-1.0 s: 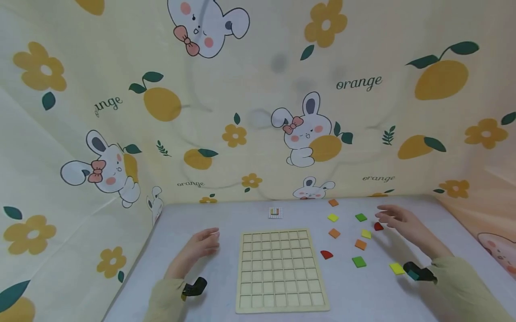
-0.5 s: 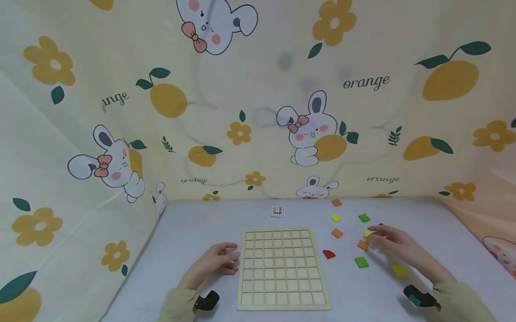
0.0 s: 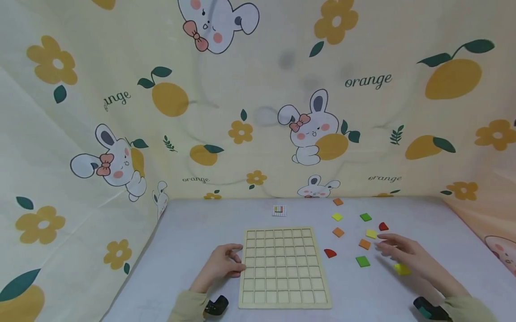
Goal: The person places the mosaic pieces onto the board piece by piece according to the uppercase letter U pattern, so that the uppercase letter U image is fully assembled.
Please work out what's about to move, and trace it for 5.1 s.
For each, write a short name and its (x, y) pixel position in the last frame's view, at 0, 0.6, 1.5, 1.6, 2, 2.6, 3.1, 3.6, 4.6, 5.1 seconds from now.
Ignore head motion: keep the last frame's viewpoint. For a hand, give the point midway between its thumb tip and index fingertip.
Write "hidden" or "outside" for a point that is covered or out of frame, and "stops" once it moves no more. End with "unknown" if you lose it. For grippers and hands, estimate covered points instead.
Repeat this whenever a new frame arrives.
yellow square tile: (402, 269) (402, 269) (396, 260) (390, 254) (344, 231) (283, 235) (267, 237) stops
right hand: (382, 240) (401, 261) (397, 259) (391, 252) (347, 231) (288, 234) (271, 237) (268, 239) (274, 234) (306, 214)

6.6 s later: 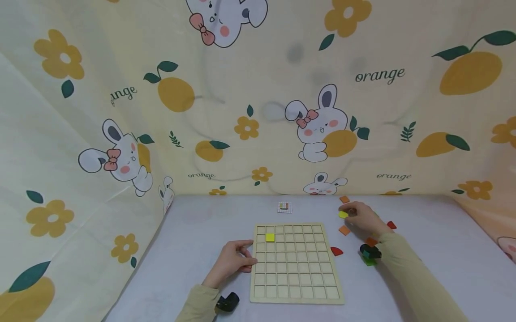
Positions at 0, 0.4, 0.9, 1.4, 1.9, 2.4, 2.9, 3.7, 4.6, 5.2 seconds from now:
yellow square tile: (343, 215) (343, 215) (343, 216) (332, 216) (305, 227) (279, 242) (271, 247) stops
right hand: (346, 214) (347, 215) (346, 216) (335, 216) (308, 227) (283, 242) (274, 247) (274, 245) (351, 222) (381, 229)

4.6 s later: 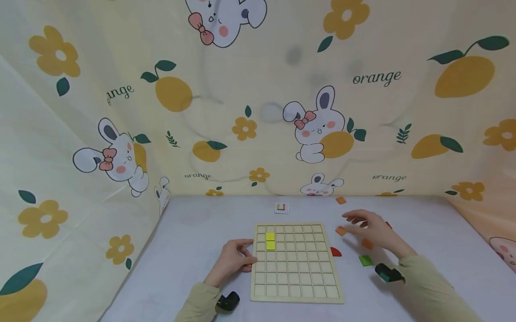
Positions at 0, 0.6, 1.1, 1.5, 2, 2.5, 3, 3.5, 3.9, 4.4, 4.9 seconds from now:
yellow square tile: (374, 233) (374, 233) (373, 232) (373, 231) (360, 224) (332, 224) (289, 245) (273, 254) stops
right hand: (348, 223) (377, 230) (378, 233) (377, 233) (363, 225) (334, 225) (293, 245) (277, 253) (275, 254) (275, 254) (283, 249)

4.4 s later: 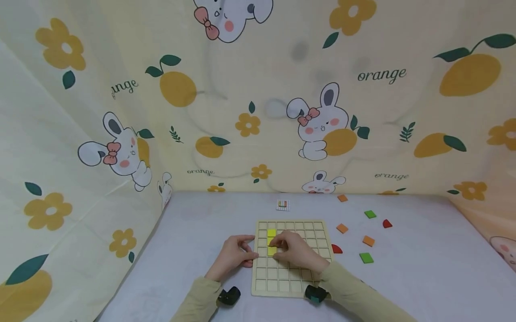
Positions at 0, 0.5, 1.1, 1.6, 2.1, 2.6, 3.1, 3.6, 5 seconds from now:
right hand: (276, 251) (285, 246) (327, 235) (341, 244) (339, 249) (339, 249) (340, 249) (341, 248) (343, 241)

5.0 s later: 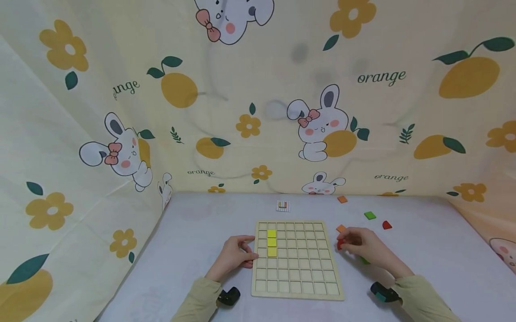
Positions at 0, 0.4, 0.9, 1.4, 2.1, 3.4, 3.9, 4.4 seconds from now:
red quarter-circle tile: (341, 243) (329, 241) (299, 247) (276, 261) (273, 262) stops
right hand: (342, 243) (331, 238) (302, 245) (280, 257) (275, 258) (276, 261) stops

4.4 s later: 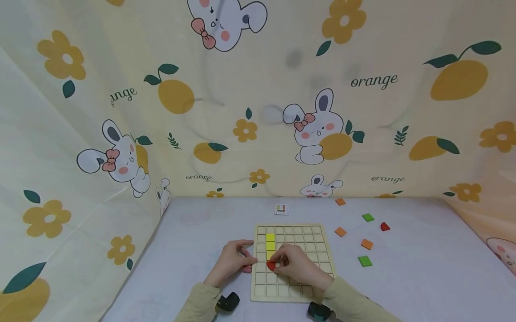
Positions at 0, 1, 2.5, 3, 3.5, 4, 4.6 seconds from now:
green square tile: (364, 261) (364, 261) (364, 261) (366, 261) (360, 255) (329, 247) (295, 261)
right hand: (276, 265) (309, 256) (372, 264) (371, 262) (365, 257) (337, 248) (302, 261)

